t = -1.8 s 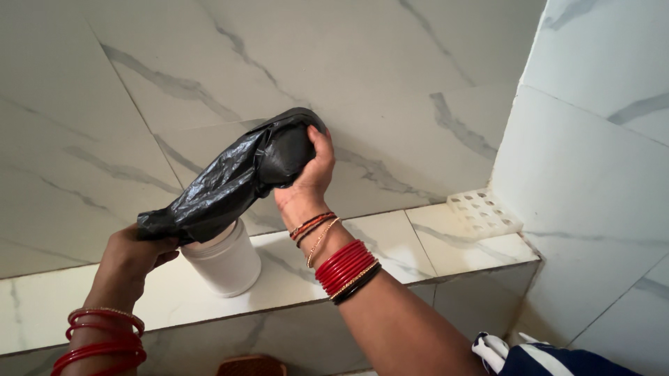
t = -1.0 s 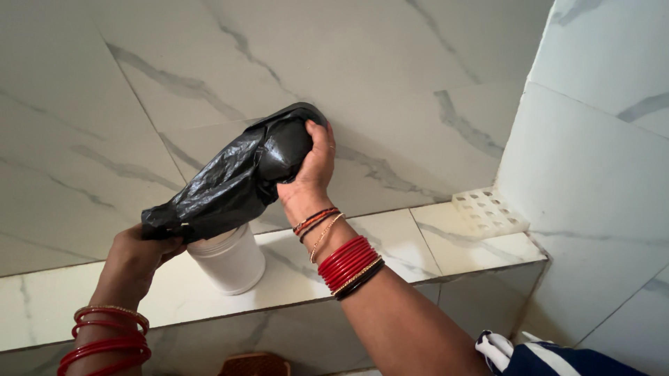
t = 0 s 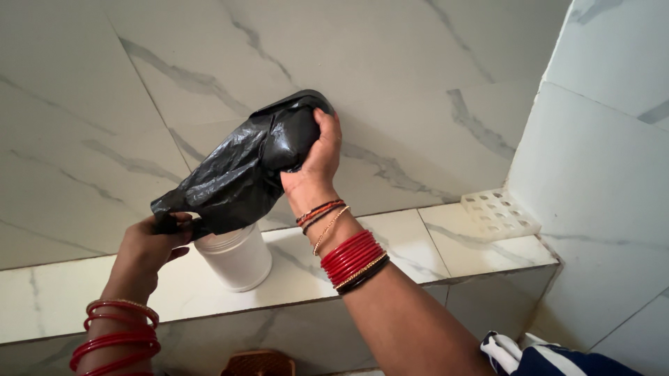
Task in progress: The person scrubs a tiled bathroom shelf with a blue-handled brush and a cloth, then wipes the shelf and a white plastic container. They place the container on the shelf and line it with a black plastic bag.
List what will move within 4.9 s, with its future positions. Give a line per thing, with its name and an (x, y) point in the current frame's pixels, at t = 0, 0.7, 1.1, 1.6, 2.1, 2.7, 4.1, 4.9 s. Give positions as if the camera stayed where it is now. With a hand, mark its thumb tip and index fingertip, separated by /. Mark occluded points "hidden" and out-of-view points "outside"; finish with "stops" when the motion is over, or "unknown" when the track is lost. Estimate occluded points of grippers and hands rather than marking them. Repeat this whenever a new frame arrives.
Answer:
black plastic bag: (250, 165) (247, 164) (246, 165) (247, 164) (247, 165) (256, 161) (242, 151) (232, 141)
left hand: (186, 232)/(189, 218) (189, 237)/(187, 221) (192, 232)/(185, 219) (203, 232)/(191, 241) (162, 201)/(165, 227) (189, 219)/(189, 213) (182, 208)/(178, 205) (179, 204)/(178, 200)
right hand: (320, 109)/(316, 101) (316, 105)/(312, 98) (315, 106)/(309, 96) (313, 104)/(308, 97) (313, 105)/(308, 96) (312, 108)/(305, 100) (299, 91)/(283, 87) (284, 79)/(267, 73)

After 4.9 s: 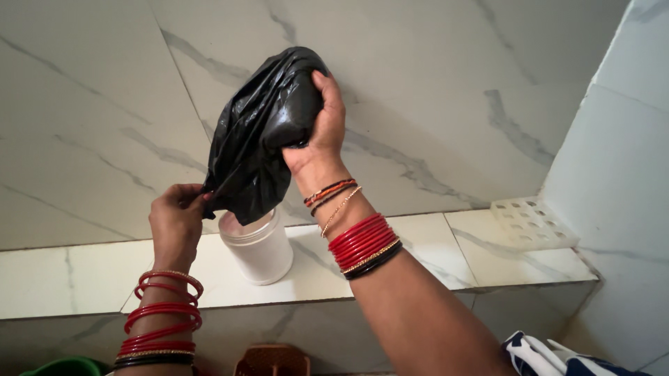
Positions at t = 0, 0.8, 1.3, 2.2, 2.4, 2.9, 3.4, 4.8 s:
black plastic bag: (261, 134) (264, 125) (259, 121) (253, 115) (253, 119) (255, 119) (254, 120) (260, 117)
right hand: (319, 71)/(302, 65) (314, 61)/(298, 59) (307, 56)/(290, 54) (292, 43)/(275, 45) (296, 49)/(278, 49) (298, 49)/(281, 51) (301, 50)/(284, 50) (308, 50)/(293, 48)

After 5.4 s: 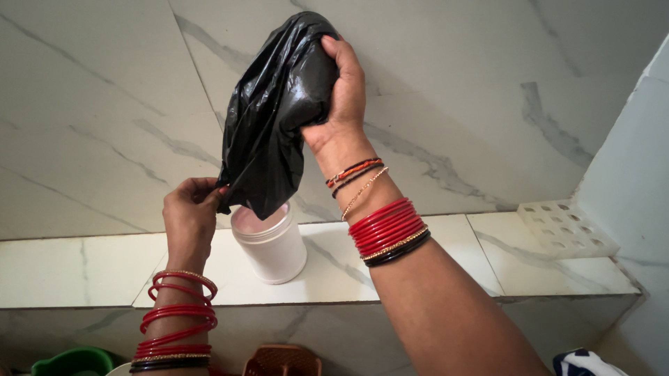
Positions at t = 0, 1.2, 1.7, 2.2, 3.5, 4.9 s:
right hand: (327, 37)/(311, 37) (328, 39)/(312, 35) (328, 40)/(313, 34) (333, 42)/(315, 38) (335, 36)/(319, 28) (330, 33)/(317, 17)

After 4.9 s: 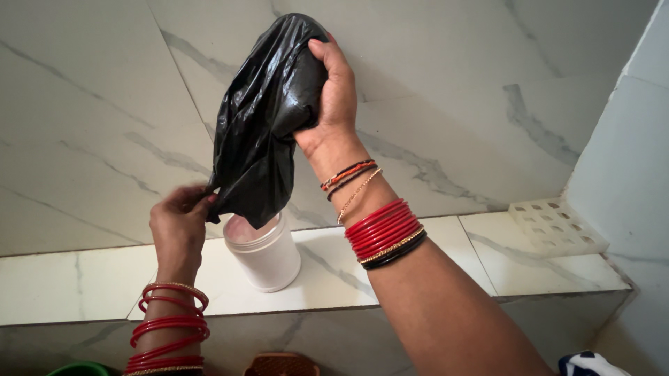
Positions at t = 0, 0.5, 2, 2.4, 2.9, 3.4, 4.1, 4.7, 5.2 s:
left hand: (211, 197)/(210, 189) (213, 198)/(211, 188) (207, 198)/(208, 189) (210, 195)/(210, 190) (206, 199)/(208, 188) (204, 198)/(204, 188) (204, 202)/(206, 193) (201, 201)/(199, 188) (202, 201)/(187, 181)

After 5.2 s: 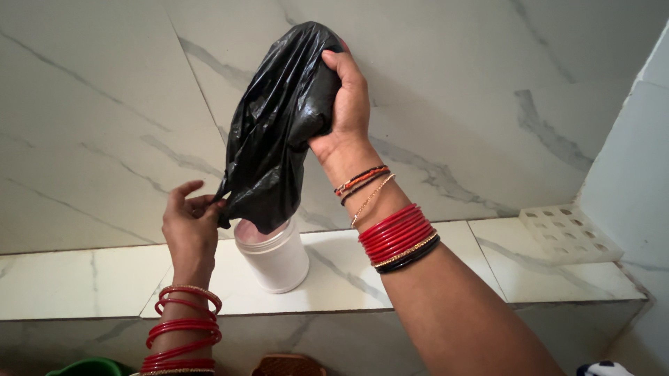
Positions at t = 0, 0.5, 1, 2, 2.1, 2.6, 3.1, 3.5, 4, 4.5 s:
left hand: (215, 206)/(201, 185) (217, 206)/(218, 195) stops

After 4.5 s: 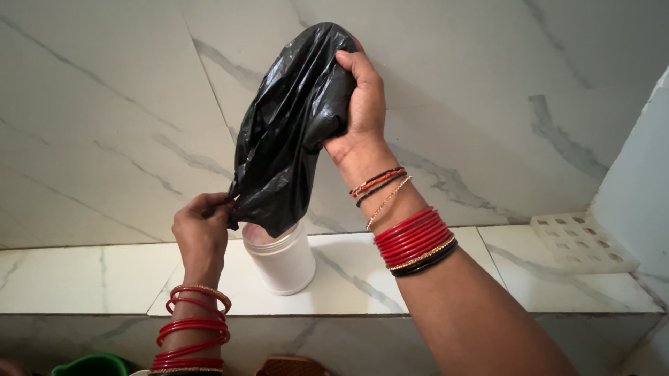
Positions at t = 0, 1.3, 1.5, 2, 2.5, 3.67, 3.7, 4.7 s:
left hand: (225, 205)/(227, 196) (220, 203)/(222, 194) (221, 201)/(216, 187) (221, 203)/(222, 194) (222, 203)/(211, 185) (229, 207)/(229, 199) (229, 206)/(229, 199) (223, 204)/(223, 196)

